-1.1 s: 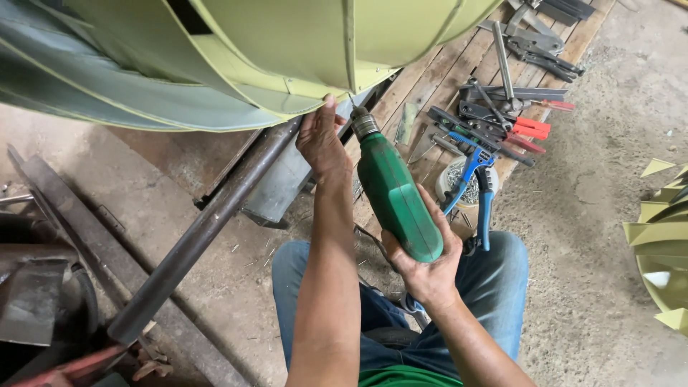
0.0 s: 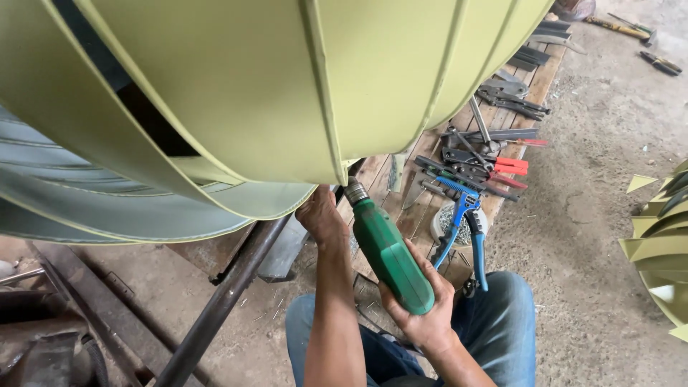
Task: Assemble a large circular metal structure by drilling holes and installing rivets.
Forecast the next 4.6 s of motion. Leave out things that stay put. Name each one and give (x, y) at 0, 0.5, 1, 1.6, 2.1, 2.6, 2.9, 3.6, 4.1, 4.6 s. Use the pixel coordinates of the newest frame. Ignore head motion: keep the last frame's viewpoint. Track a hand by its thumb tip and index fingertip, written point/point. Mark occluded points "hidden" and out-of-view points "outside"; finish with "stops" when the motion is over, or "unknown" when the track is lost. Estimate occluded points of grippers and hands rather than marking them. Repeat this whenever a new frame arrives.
blue hand rivet gun: (464, 220) (464, 220) (464, 220) (464, 220) (455, 217) (386, 221) (373, 210) (365, 214) (373, 210) (371, 209)
left hand: (322, 177)/(315, 175) (319, 182)/(314, 176) (325, 182)/(324, 180) (384, 229)/(383, 236) (405, 236)/(370, 231) (416, 208)/(385, 200) (394, 198)/(371, 185) (384, 198)/(367, 189) (388, 195)/(340, 164) (385, 190)/(343, 167)
right hand: (383, 287)/(406, 242) (384, 287)/(409, 241) (384, 288)/(408, 242) (388, 303)/(412, 254) (459, 251)/(480, 232) (398, 266)/(406, 250) (379, 254)/(386, 244) (374, 254)/(382, 238) (381, 250)/(381, 204) (371, 245)/(368, 205)

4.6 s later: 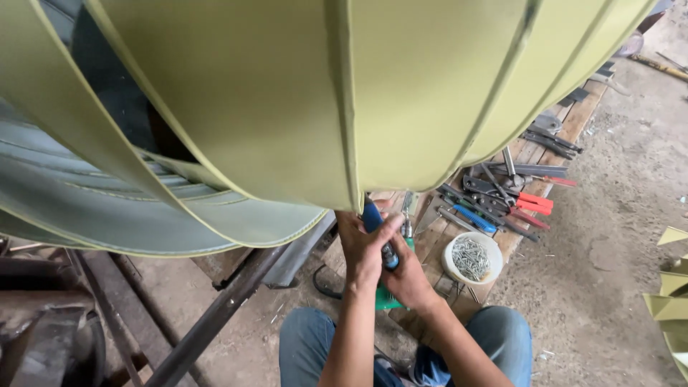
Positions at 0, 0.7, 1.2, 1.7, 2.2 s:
blue hand rivet gun: (377, 228) (376, 220) (369, 227) (363, 231) (399, 255)
left hand: (395, 215)/(354, 182) (383, 209)/(360, 192) (379, 209)/(347, 184) (375, 208)/(344, 188) (360, 272)/(342, 210)
right hand: (373, 265)/(375, 223) (368, 245)/(374, 225) (363, 259)/(371, 230) (362, 261)/(370, 218) (377, 272)/(382, 263)

